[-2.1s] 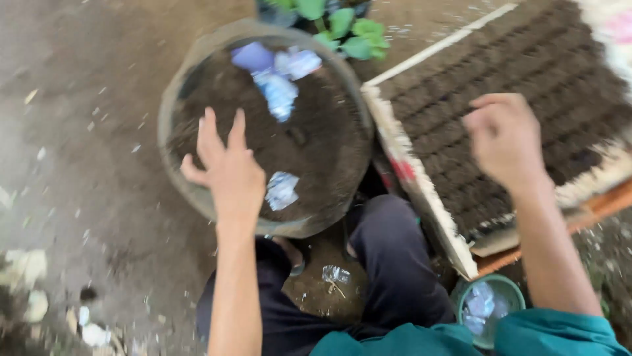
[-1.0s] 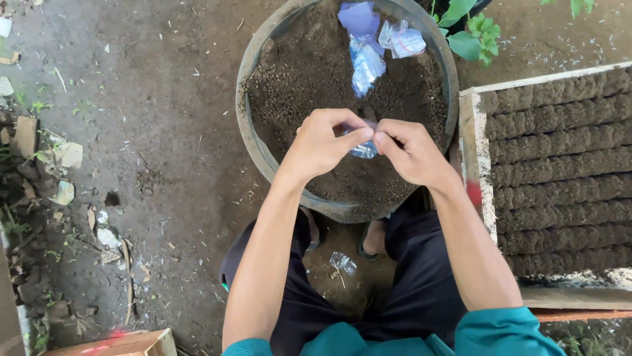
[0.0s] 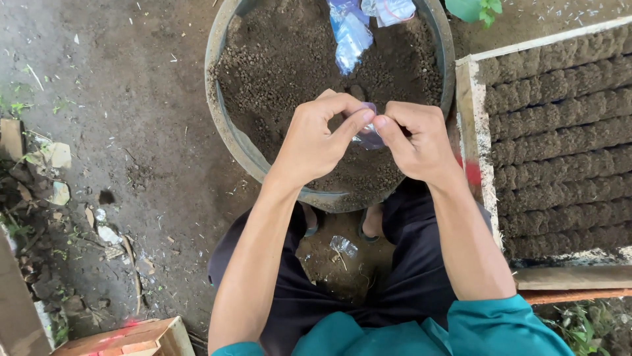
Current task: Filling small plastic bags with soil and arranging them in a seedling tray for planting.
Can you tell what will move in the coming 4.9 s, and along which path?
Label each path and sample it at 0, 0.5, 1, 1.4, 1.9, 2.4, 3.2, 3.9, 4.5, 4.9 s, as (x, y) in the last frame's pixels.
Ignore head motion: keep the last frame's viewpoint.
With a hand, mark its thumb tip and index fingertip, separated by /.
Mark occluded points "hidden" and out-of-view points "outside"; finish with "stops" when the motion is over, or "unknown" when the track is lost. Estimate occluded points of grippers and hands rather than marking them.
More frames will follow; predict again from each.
small purple-tinted plastic bag: (368, 129) (373, 131) (369, 131) (368, 129) (356, 117) (347, 116) (328, 115) (250, 116) (232, 91) (294, 122)
left hand: (369, 113)/(375, 125) (377, 121)/(371, 126) (374, 115)/(371, 126) (367, 117)/(370, 117) (369, 120)/(361, 120) (361, 109)/(363, 121) (319, 120)/(347, 98) (304, 99)/(284, 106) (292, 85)/(271, 84) (337, 117)/(318, 110)
right hand: (381, 112)/(390, 142) (378, 117)/(380, 146) (380, 114)/(387, 139) (376, 120)/(378, 130) (379, 139)/(379, 109) (370, 144)/(369, 93) (365, 167)/(349, 114) (309, 11)/(311, 7) (240, 9)/(257, 24) outside/(338, 21)

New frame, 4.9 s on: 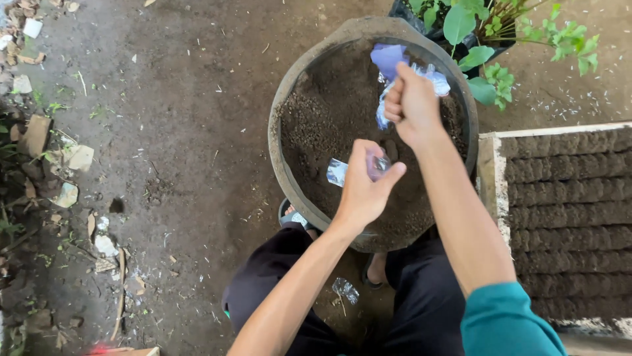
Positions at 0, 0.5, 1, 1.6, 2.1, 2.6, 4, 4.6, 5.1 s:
small purple-tinted plastic bag: (378, 165) (417, 186) (426, 192) (425, 192) (424, 193) (423, 192) (411, 180) (418, 164) outside
left hand: (400, 166)/(382, 158) (436, 188)/(422, 181) (447, 198)/(438, 184) (450, 198)/(440, 185) (449, 201)/(435, 188) (442, 202)/(430, 187) (440, 191)/(422, 170) (370, 153)/(408, 146) (389, 153)/(370, 137)
right hand: (396, 66)/(406, 91) (480, 101)/(471, 150) (486, 110)/(469, 164) (497, 118)/(473, 173) (495, 118)/(470, 174) (484, 122)/(471, 178) (514, 145)/(441, 160) (419, 174)/(422, 151) outside

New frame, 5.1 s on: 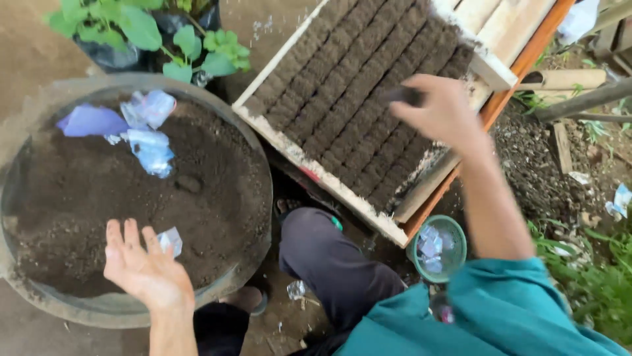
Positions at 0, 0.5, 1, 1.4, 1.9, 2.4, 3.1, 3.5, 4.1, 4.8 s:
small purple-tinted plastic bag: (406, 97) (473, 85) (463, 92) (460, 93) hidden hidden hidden hidden hidden hidden
small purple-tinted plastic bag: (170, 242) (170, 242) (170, 242) (170, 242) (170, 242) (151, 239) (162, 200) (164, 196) (149, 195) (141, 189)
left hand: (107, 244)/(110, 224) (130, 258)/(113, 228) (111, 271)/(97, 236) (72, 291)/(68, 248) (78, 312)/(16, 300) (94, 272)/(80, 260) (130, 218)/(128, 215) (123, 213)/(126, 199) (112, 212)/(100, 200) (111, 217)/(87, 209)
right hand: (393, 107)/(395, 103) (472, 91)/(473, 83) (480, 90)/(461, 82) (484, 76)/(466, 74) (175, 259)/(164, 249) (136, 250)/(139, 251) (151, 191)/(154, 211) (151, 192)/(173, 212) (189, 174)/(176, 179) (149, 212)/(138, 171)

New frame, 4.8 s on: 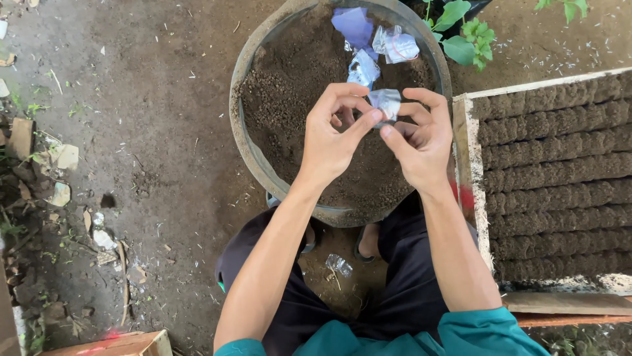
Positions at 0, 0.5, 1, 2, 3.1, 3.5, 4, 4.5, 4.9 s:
small purple-tinted plastic bag: (384, 105) (360, 124) (352, 138) (244, 112) (352, 168) stops
left hand: (381, 111)/(368, 91) (366, 111)/(354, 96) (329, 149)/(343, 120) (271, 106)/(252, 107) (363, 176)/(351, 164) (364, 177)/(357, 163) (366, 177)/(356, 161) (366, 180)/(350, 165) (366, 183)/(348, 167)
right hand: (383, 127)/(408, 92) (366, 151)/(379, 123) (371, 170)/(344, 130) (294, 170)/(291, 160) (375, 90)/(374, 134) (372, 95)/(368, 147) (387, 96)/(374, 148) (376, 100)/(370, 151) (377, 102)/(368, 156)

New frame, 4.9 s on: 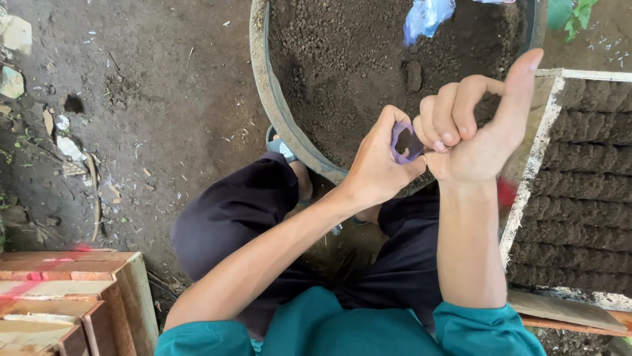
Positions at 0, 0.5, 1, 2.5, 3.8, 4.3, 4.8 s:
small purple-tinted plastic bag: (406, 142) (403, 140) (403, 137) (396, 137) (394, 134) (390, 130) (364, 103)
left hand: (420, 163)/(406, 138) (425, 158)/(404, 135) (414, 155)/(399, 130) (422, 156)/(394, 132) (410, 154)/(394, 127) (390, 108)/(391, 116) (350, 81)/(369, 90)
right hand: (534, 63)/(468, 140) (525, 64)/(455, 141) (534, 74)/(457, 142) (502, 88)/(437, 141) (519, 109)/(429, 137) (435, 53)/(423, 54) (397, 92)/(388, 92)

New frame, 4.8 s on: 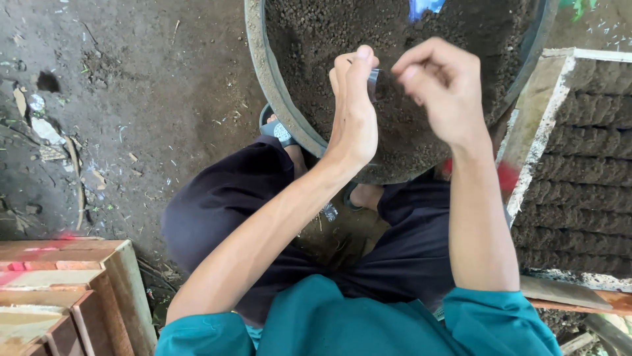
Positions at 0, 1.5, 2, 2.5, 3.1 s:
small purple-tinted plastic bag: (372, 83) (373, 86) (376, 80) (380, 85) (392, 106)
left hand: (360, 57)/(377, 68) (353, 48)/(381, 73) (339, 43)/(376, 57) (348, 48)/(386, 74) (362, 52)/(421, 96)
right hand: (406, 71)/(397, 71) (389, 109)/(403, 103) (354, 97)/(354, 83) (471, 0)/(448, 61) (473, 22)/(407, 99)

